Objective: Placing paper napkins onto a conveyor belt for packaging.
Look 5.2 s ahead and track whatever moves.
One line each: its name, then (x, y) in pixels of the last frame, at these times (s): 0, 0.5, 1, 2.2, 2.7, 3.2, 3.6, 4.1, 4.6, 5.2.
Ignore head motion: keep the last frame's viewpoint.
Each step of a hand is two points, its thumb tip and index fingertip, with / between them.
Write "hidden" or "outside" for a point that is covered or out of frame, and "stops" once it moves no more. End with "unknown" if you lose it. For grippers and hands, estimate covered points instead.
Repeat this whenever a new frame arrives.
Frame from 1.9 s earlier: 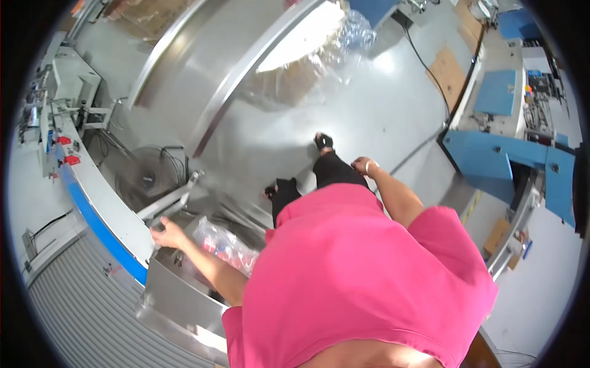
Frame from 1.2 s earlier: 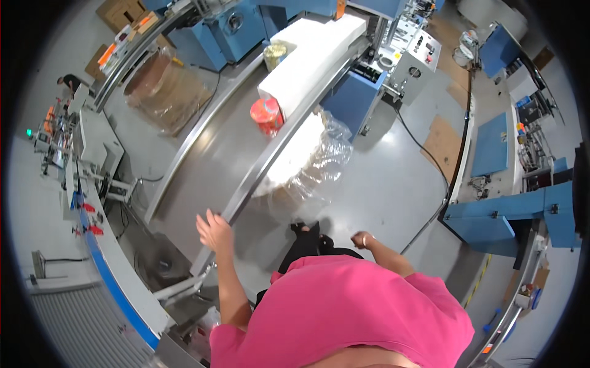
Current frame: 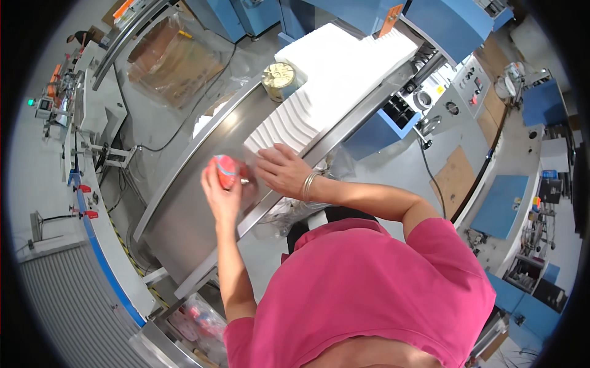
red-topped can: (228, 172) (205, 158) stops
left hand: (239, 178)/(214, 161) (278, 193)/(267, 174) (275, 193)/(268, 174) (251, 160)/(247, 153) (235, 157)/(229, 152) (256, 153)/(257, 157) (261, 152)/(242, 151) (254, 159)/(241, 154) (261, 158)/(244, 153) (270, 144)/(243, 144)
right hand: (269, 182)/(259, 170) (278, 190)/(261, 175) (267, 197)/(256, 190) (275, 188)/(274, 174) (274, 188)/(277, 167) (298, 198)/(291, 186) (364, 109)/(364, 104) (382, 80)/(385, 66) (382, 80)/(382, 69) (365, 70)/(377, 70)

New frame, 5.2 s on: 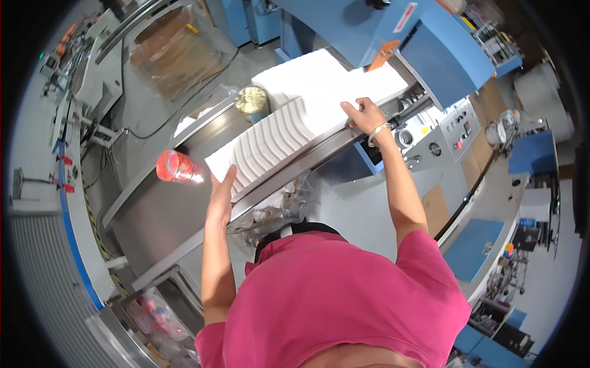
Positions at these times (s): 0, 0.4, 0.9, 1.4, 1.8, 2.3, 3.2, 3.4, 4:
red-topped can: (176, 167) (176, 167) (176, 167) (176, 167) (165, 163) (284, 117) (321, 105) (322, 115) (322, 115)
long row of white napkins: (281, 140) (279, 139) (223, 178) (198, 179) (212, 166) (209, 171) (209, 169) (205, 177) (178, 208)
left hand: (234, 167)/(212, 160) (238, 162)/(222, 157) (188, 211)/(178, 201) (171, 220)/(160, 214) (171, 219)/(163, 211) (167, 221)/(161, 212) (163, 222)/(160, 213) (165, 222)/(162, 215) (144, 238)/(145, 229)
right hand: (344, 105)/(358, 106) (335, 107)/(350, 99) (267, 159)/(283, 128) (248, 145)/(266, 112) (168, 181)/(171, 155) (275, 136)/(296, 102) (307, 114)/(333, 100) (264, 111)/(274, 106) (219, 159)/(245, 152)

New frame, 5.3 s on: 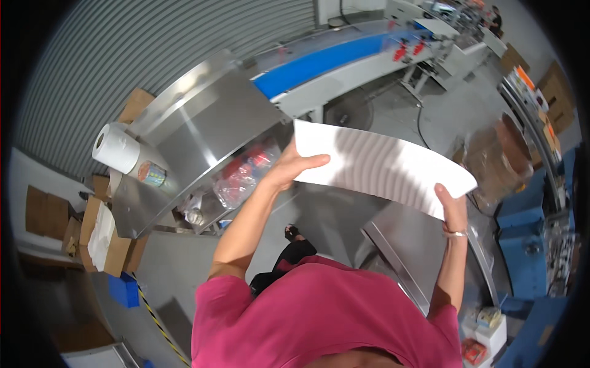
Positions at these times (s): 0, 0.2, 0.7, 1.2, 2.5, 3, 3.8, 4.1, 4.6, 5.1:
long row of white napkins: (383, 167) (289, 124) (190, 123) (192, 103) (201, 76) stops
small white napkin bundle: hidden hidden hidden hidden hidden (232, 18) outside stops
small white napkin bundle: hidden hidden hidden hidden hidden hidden hidden hidden (238, 70) (296, 62)
left hand: (329, 161)/(321, 133) (254, 143)/(246, 128) (174, 164)/(183, 170) (229, 137)/(241, 147) (270, 101)/(252, 89) (248, 111)/(242, 101) (240, 115)/(236, 104) (239, 114)/(236, 103) (242, 109)/(238, 108) (236, 114)/(230, 105)
right hand: (438, 186)/(451, 169) (359, 130)/(363, 122) (211, 100)/(221, 105) (177, 119)/(181, 111) (256, 108)/(247, 100) (257, 102)/(248, 96) (285, 75)/(283, 64) (253, 103)/(243, 96) (253, 108)/(244, 105) (307, 66)/(311, 58)

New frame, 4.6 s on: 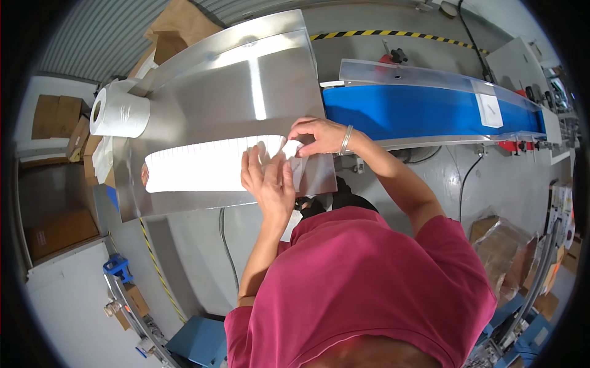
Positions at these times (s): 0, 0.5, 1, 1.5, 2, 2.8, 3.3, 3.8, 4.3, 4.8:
small white napkin bundle: (293, 155) (396, 105) (457, 107) (457, 107) (457, 107) hidden hidden hidden hidden hidden
small white napkin bundle: hidden hidden (281, 157) (386, 105) (512, 123) (512, 123) (512, 123) hidden hidden hidden
small white napkin bundle: hidden hidden hidden hidden (291, 152) (511, 122) stops
small white napkin bundle: hidden hidden hidden hidden hidden (265, 162) (386, 106) (490, 113) stops
small white napkin bundle: hidden hidden hidden hidden hidden hidden hidden (203, 185) (368, 111) (466, 122)
left hand: (284, 165)/(279, 157) (275, 162)/(270, 148) (276, 163)/(271, 151) (266, 165)/(264, 150) (262, 165)/(256, 155) (262, 166)/(259, 153) (250, 162)/(246, 151) (256, 164)/(253, 154) (244, 163)/(240, 151) (248, 164)/(244, 154)
right hand: (302, 154)/(292, 139) (404, 97)/(415, 89) (297, 156)/(286, 139) (393, 94)/(403, 85) (308, 139)/(309, 130) (284, 155)/(272, 138) (392, 96)/(403, 87) (278, 154)/(264, 138) (384, 99)/(394, 95) (267, 155)/(259, 141)

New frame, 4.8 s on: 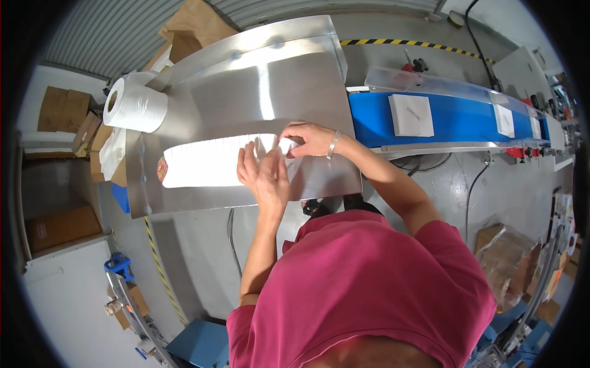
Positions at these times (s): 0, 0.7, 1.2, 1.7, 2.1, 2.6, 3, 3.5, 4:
small white napkin bundle: (289, 152) (528, 126) (528, 126) (528, 126) (528, 126) (528, 126) (528, 126) (528, 126) hidden
small white napkin bundle: hidden hidden (301, 148) (494, 118) stops
small white napkin bundle: hidden hidden hidden hidden hidden (234, 169) (385, 110) (510, 109) (510, 109)
small white napkin bundle: hidden hidden hidden hidden hidden hidden hidden (249, 145) (376, 112)
left hand: (276, 162)/(272, 152) (262, 164)/(261, 150) (253, 160)/(246, 153) (254, 163)/(253, 151) (256, 164)/(254, 150) (261, 159)/(254, 152) (248, 163)/(244, 150) (256, 165)/(252, 155) (241, 162)/(237, 150)
right hand: (293, 154)/(285, 140) (370, 110)/(377, 91) (314, 137)/(316, 131) (334, 126)/(330, 106) (281, 147)/(273, 130) (287, 154)/(279, 137) (399, 101)/(411, 98) (276, 157)/(263, 140) (390, 103)/(400, 99)

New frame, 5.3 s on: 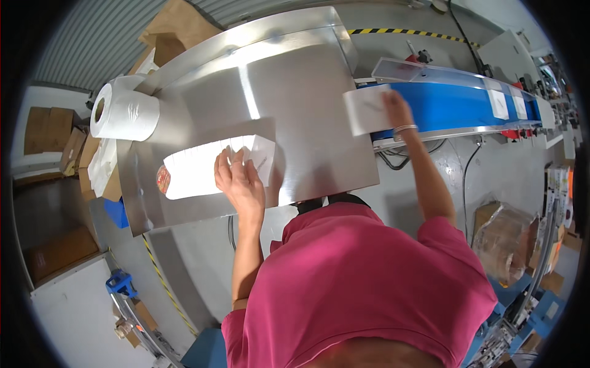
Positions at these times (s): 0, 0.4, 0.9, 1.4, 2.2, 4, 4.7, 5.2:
small white napkin bundle: (369, 110) (473, 100) (473, 100) (473, 100) (473, 100) hidden hidden hidden
small white napkin bundle: hidden hidden (335, 122) (394, 100) (394, 100) (394, 100) hidden hidden
small white napkin bundle: hidden hidden hidden hidden (387, 103) (503, 105) (503, 105) hidden
small white napkin bundle: hidden hidden hidden hidden hidden (277, 137) (436, 100) (436, 100)
small white napkin bundle: hidden hidden hidden hidden hidden hidden (240, 156) (382, 104)
left hand: (248, 165)/(240, 151) (251, 167)/(247, 153) (240, 168)/(233, 154) (245, 168)/(243, 156) (235, 167)/(229, 154) (219, 169)/(211, 157) (230, 166)/(221, 156) (208, 172)/(201, 161)
right hand: (379, 97)/(382, 100) (319, 124)/(311, 103) (344, 108)/(347, 107) (297, 137)/(287, 116) (393, 93)/(404, 82) (305, 119)/(311, 114) (247, 159)/(232, 141) (384, 95)/(389, 91)

